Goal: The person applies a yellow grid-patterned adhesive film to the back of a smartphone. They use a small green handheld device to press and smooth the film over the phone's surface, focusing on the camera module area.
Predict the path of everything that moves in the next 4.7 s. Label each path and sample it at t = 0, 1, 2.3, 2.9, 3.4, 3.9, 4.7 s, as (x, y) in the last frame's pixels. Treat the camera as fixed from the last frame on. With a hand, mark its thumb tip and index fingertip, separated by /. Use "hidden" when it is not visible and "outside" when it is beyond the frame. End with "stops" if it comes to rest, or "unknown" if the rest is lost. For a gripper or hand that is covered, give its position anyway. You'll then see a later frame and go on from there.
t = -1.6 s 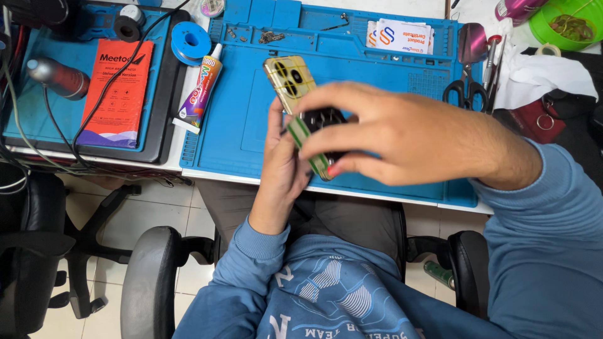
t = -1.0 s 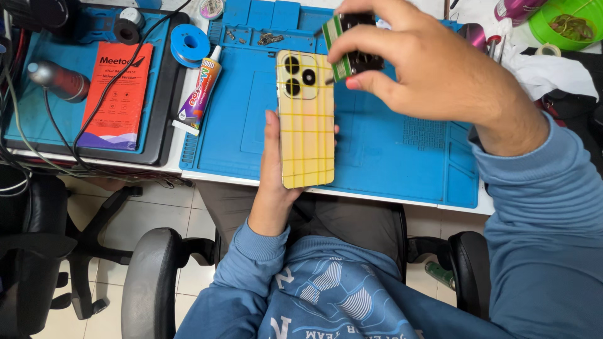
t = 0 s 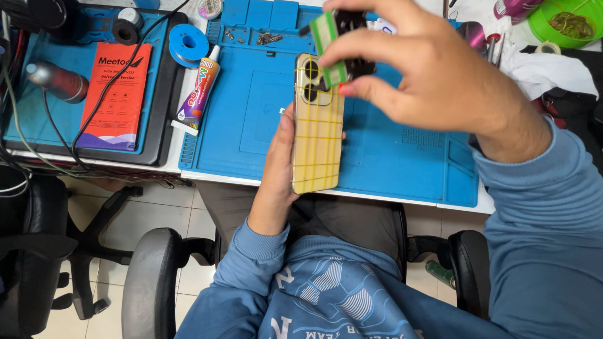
small green and black handheld device: (343, 47) (332, 129) (332, 139) (362, 51) (335, 133) (366, 51) (345, 64)
left hand: (282, 116)/(315, 94) (294, 124)/(301, 95) (284, 120)/(296, 94) (274, 116)/(309, 96) (281, 118)/(302, 94) (271, 111)/(325, 103) (282, 116)/(314, 94)
right hand: (350, 93)/(334, 64) (351, 165)/(326, 147) (348, 174)/(323, 158) (359, 94)/(344, 65) (355, 168)/(328, 152) (362, 94)/(346, 66) (350, 108)/(333, 83)

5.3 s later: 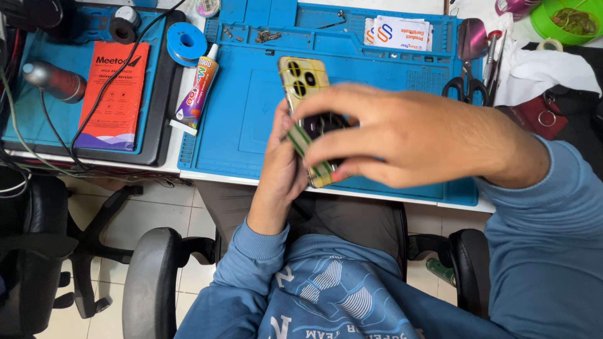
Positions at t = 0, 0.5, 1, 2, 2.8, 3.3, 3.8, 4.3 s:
gold smartphone with yellow grid pattern: (315, 120) (316, 124) (300, 117) (311, 124) (301, 117) (318, 127) (302, 123) (294, 116)
small green and black handheld device: (322, 143) (358, 33) (349, 126) (345, 47) (326, 143) (336, 62) (348, 53) (337, 126)
left hand: (282, 118)/(303, 93) (276, 111)/(326, 102) (262, 110)/(300, 93) (272, 112)/(324, 103) (270, 114)/(291, 86) (281, 117)/(314, 92) (262, 111)/(319, 98) (252, 112)/(298, 93)
right hand: (341, 176)/(315, 162) (356, 78)/(344, 45) (363, 159)/(339, 145) (350, 92)/(332, 62) (345, 179)/(318, 164) (345, 107)/(328, 79) (349, 94)/(332, 64) (352, 162)/(327, 147)

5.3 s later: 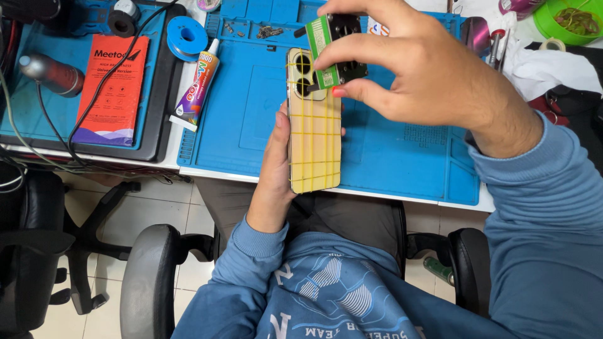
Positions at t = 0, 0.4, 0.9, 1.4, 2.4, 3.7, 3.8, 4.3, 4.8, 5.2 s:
gold smartphone with yellow grid pattern: (315, 121) (310, 121) (319, 130) (323, 145) (359, 183) (376, 203) (376, 206) (357, 191) (378, 207) (363, 198)
small green and black handheld device: (337, 51) (343, 56) (351, 59) (368, 92) (392, 226) (410, 218) (420, 193) (423, 202) (426, 173) (455, 152)
left hand: (273, 113)/(311, 88) (269, 111)/(317, 93) (284, 120)/(318, 90) (293, 142)/(321, 101) (321, 172)/(364, 155) (345, 196)/(374, 158) (345, 197)/(379, 162) (316, 182)/(374, 162) (348, 195)/(385, 162) (322, 184)/(384, 166)
right hand: (344, 96)/(324, 66) (351, 93)/(331, 68) (359, 95)/(339, 71) (375, 130)/(356, 104) (381, 249)/(366, 214) (398, 250)/(394, 207) (405, 227)/(411, 182) (416, 238)/(412, 194) (410, 211)/(417, 168) (443, 191)/(451, 147)

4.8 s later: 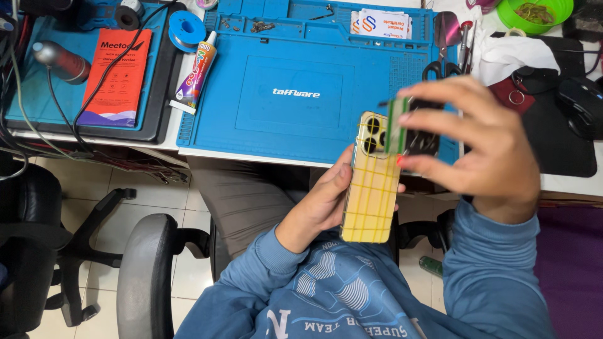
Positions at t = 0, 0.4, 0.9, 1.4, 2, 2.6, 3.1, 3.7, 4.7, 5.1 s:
gold smartphone with yellow grid pattern: (372, 177) (358, 169) (358, 164) (367, 180) (352, 165) (369, 181) (365, 182) (354, 162) (362, 167) (363, 178)
small green and black handheld device: (415, 127) (441, 109) (396, 200) (421, 124) (406, 185) (402, 146) (433, 114) (395, 196) (380, 197) (407, 120)
left hand: (343, 163)/(377, 137) (318, 154)/(376, 140) (322, 157)/(357, 129) (339, 169)/(375, 142) (314, 156)/(356, 130) (348, 171)/(376, 144) (334, 167)/(377, 142) (320, 152)/(351, 128) (333, 159)/(356, 131) (339, 164)/(372, 142)
right hand: (401, 167)/(406, 121) (432, 148)/(437, 102) (405, 233)/(386, 201) (406, 163)/(412, 119) (408, 221)/(391, 183) (391, 184)/(391, 140) (416, 154)/(427, 105) (399, 232)/(379, 196) (383, 232)/(366, 195) (394, 159)/(402, 115)

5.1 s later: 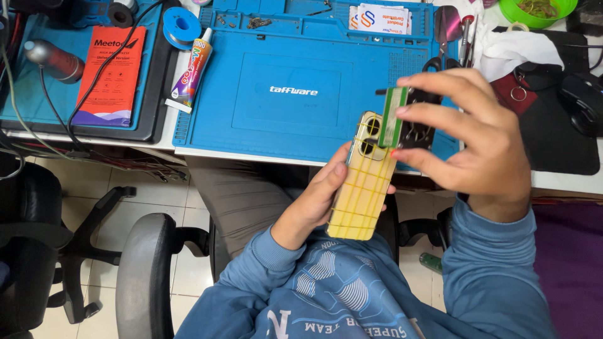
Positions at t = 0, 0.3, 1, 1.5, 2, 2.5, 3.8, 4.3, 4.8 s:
gold smartphone with yellow grid pattern: (364, 176) (353, 168) (372, 172) (359, 171) (360, 164) (360, 172) (343, 160) (351, 164) (355, 174)
small green and black handheld device: (409, 119) (419, 124) (388, 173) (422, 138) (386, 206) (425, 125) (417, 149) (392, 207) (420, 120)
left hand: (339, 162)/(372, 139) (320, 148)/(371, 139) (345, 163)/(367, 135) (328, 157)/(363, 130) (328, 158)/(352, 127) (327, 160)/(364, 134) (303, 141)/(362, 135) (319, 161)/(343, 124) (318, 164)/(354, 129)
right hand: (395, 158)/(404, 114) (408, 166)/(408, 122) (382, 208)/(375, 172) (410, 178)/(409, 136) (386, 238)/(368, 205) (408, 169)/(412, 123) (405, 188)/(407, 142) (391, 239)/(378, 204) (402, 165)/(416, 118)

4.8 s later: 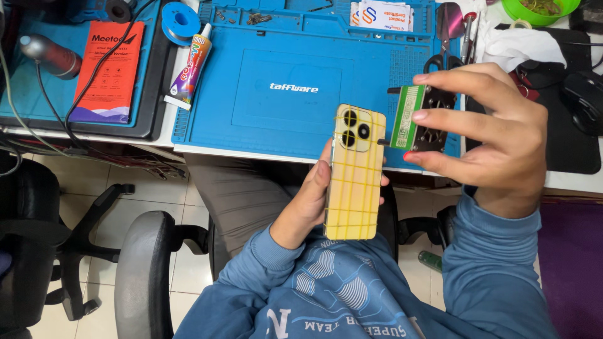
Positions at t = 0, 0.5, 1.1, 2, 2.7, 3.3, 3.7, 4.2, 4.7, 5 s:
gold smartphone with yellow grid pattern: (355, 172) (351, 164) (358, 175) (359, 165) (355, 172) (351, 162) (354, 172) (337, 155) (354, 166) (351, 175)
small green and black handheld device: (422, 119) (386, 210) (414, 111) (379, 197) (423, 149) (381, 208) (405, 154) (398, 178) (390, 179) (417, 129)
left hand: (318, 163)/(355, 128) (318, 156)/(347, 124) (324, 161)/(368, 138) (327, 159)/(354, 126) (322, 155)/(361, 134) (319, 157)/(348, 124) (323, 157)/(360, 138) (298, 142)/(357, 132) (327, 158)/(348, 126) (319, 157)/(358, 135)
right hand: (403, 164)/(418, 116) (389, 240)/(373, 207) (396, 149)/(410, 105) (377, 228)/(365, 193) (401, 188)/(418, 145) (379, 238)/(368, 205) (392, 190)/(397, 149) (398, 213)/(388, 174) (390, 213)/(383, 174) (406, 172)/(417, 125)

